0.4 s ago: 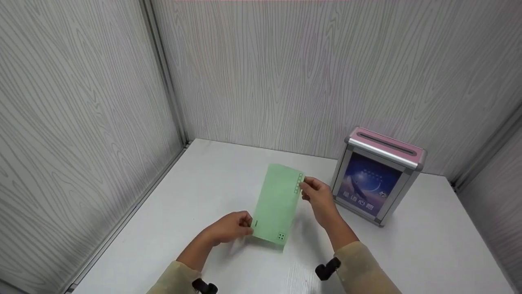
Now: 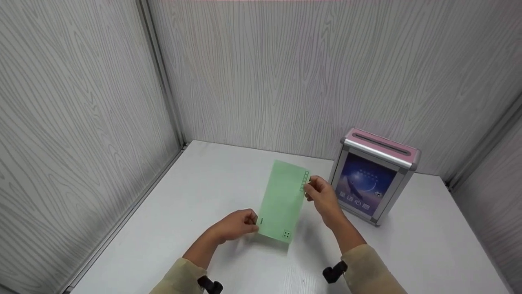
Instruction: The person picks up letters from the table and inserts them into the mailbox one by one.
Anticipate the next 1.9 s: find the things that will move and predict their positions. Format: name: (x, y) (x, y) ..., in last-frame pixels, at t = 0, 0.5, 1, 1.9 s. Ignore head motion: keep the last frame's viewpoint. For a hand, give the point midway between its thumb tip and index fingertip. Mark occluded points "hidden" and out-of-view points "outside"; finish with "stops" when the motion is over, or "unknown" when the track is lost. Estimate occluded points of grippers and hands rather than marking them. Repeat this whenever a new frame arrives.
green envelope: (283, 202) (291, 205) (300, 204) (313, 201)
left hand: (255, 224) (269, 211) (278, 203) (293, 177)
right hand: (300, 179) (306, 181) (316, 180) (329, 182)

